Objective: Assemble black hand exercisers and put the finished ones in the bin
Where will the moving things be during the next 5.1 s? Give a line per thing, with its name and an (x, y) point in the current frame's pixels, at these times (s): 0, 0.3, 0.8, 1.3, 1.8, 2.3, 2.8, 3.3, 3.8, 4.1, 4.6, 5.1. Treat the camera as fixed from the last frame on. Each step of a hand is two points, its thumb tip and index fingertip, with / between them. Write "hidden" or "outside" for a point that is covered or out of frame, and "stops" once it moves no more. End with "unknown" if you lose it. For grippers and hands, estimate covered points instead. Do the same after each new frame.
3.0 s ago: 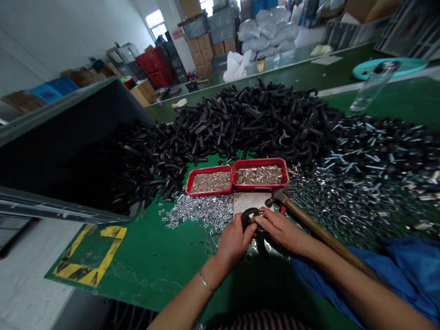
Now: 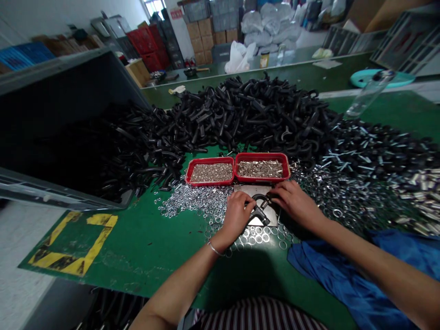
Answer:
wooden-handled claw hammer: (309, 220) (310, 211) (317, 220) (339, 237) (343, 211) stops
small red-handled tool: (283, 205) (283, 205) (283, 205) (283, 205) (282, 195) (295, 185) (289, 182) hidden hidden hidden hidden (284, 193)
left hand: (255, 202)/(254, 204) (255, 203)/(253, 205) (260, 215)/(257, 197) (259, 215)/(253, 189) (249, 206)/(248, 195) (253, 209)/(249, 199) (242, 201)/(240, 189) (206, 171)/(206, 171) (206, 167)/(208, 168) (248, 201)/(248, 202) (251, 203)/(251, 202) (251, 205)/(252, 202)
right hand: (275, 200)/(273, 195) (295, 205)/(304, 208) (294, 210)/(292, 212) (311, 201)/(308, 214) (280, 197)/(291, 200) (292, 190)/(293, 188) (295, 187)/(300, 187) (218, 172)/(219, 173) (218, 169)/(217, 170) (239, 171)/(237, 170) (264, 195)/(264, 195) (254, 202)/(255, 203)

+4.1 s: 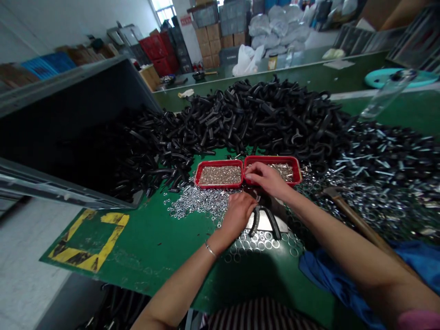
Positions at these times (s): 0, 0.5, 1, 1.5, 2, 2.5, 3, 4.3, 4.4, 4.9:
wooden-handled claw hammer: (364, 229) (364, 229) (364, 229) (364, 229) (364, 229) (365, 228) (329, 236) (321, 225) (321, 225) (318, 205)
left hand: (258, 206)/(257, 206) (260, 208)/(260, 207) (260, 210)/(261, 206) (235, 194)/(239, 191) (230, 194)/(235, 192) (212, 176)/(211, 176) (211, 173)/(212, 172) (259, 191)/(260, 193) (260, 192)/(260, 194) (261, 208)/(260, 204)
right hand: (248, 176)/(246, 174) (273, 199)/(274, 200) (264, 207)/(264, 208) (262, 208)/(262, 209) (262, 210)/(259, 208) (353, 223)/(364, 229) (311, 228)/(309, 226) (306, 200)/(299, 209) (307, 201)/(299, 209) (295, 196)/(293, 202)

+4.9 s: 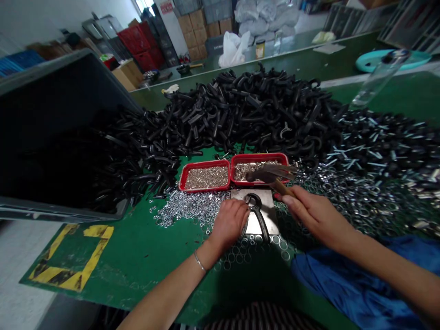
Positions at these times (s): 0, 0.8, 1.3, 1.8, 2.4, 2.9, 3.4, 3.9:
black hand exerciser: (254, 214) (252, 219) (221, 224) (158, 262) (150, 262) stops
wooden-handled claw hammer: (306, 211) (292, 207) (315, 216) (336, 225) (350, 235) stops
metal spring with silver cap: hidden hidden hidden hidden hidden hidden (272, 203) (260, 208)
left hand: (250, 212)/(249, 207) (248, 222)/(240, 220) (214, 232)/(210, 230) (162, 234)/(163, 233) (193, 222)/(190, 218) (274, 242)/(274, 240) (260, 213)/(258, 209) (259, 205)/(255, 203)
right hand: (282, 201)/(281, 205) (270, 202)/(274, 208) unknown

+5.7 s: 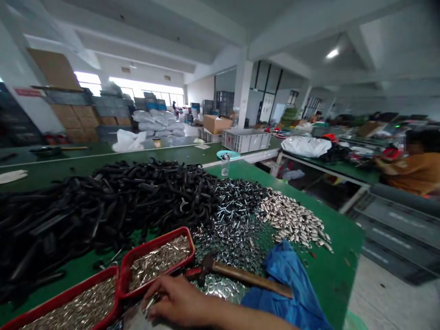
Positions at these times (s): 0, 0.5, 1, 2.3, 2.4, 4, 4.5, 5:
black exerciser handle: hidden hidden outside outside (142, 329) outside outside outside
metal spring with silver cap: (151, 304) (146, 308) (140, 312) (122, 311) (128, 310) (120, 321) (127, 318) (142, 304)

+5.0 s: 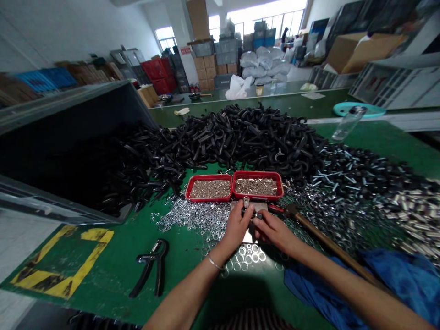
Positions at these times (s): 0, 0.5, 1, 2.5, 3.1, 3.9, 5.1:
wooden-handled claw hammer: (335, 248) (335, 248) (335, 248) (329, 238) (302, 233) (297, 236) (292, 228)
black exerciser handle: (250, 225) (249, 225) (249, 227) (242, 220) (247, 221) (247, 225) (250, 233)
metal spring with silver cap: (246, 203) (244, 209) (242, 211) (256, 215) (257, 214) hidden (256, 216)
adjustment screw with black knob: (258, 215) (252, 220) (254, 224) (250, 228) (251, 228) (251, 229) hidden
left hand: (252, 207)/(251, 212) (249, 210)/(251, 212) (246, 214)/(248, 215) (250, 183)/(248, 182) (248, 209)/(245, 212) (253, 235)/(247, 203) (198, 165)/(200, 158)
right hand: (254, 217)/(255, 225) (257, 216)/(252, 237) (252, 229)/(257, 233) (314, 228)/(313, 226) (290, 228)/(285, 208) (285, 234)/(271, 216) (251, 215)/(249, 219)

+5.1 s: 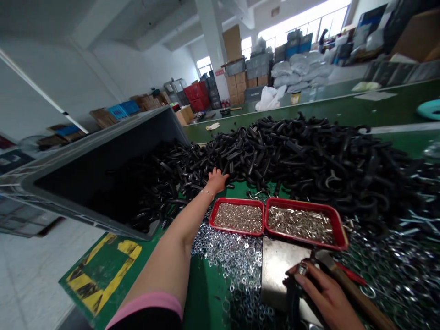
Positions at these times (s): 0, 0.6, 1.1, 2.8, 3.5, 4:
black exerciser handle: (293, 298) (294, 296) (335, 312) (316, 320) (287, 297) (283, 292)
black hooked exerciser handle: hidden (195, 189) (255, 252) hidden (280, 261) (274, 263)
metal spring with silver cap: (302, 270) (302, 264) (327, 260) (308, 268) (293, 263) (295, 263)
left hand: (226, 184)/(228, 176) (199, 196)/(200, 191) (263, 276)/(256, 249) unknown
right hand: (296, 273)/(292, 275) (300, 274)/(295, 276) (334, 264)/(314, 268) (309, 285)/(319, 297) (308, 246)/(304, 241) (297, 221)/(299, 223)

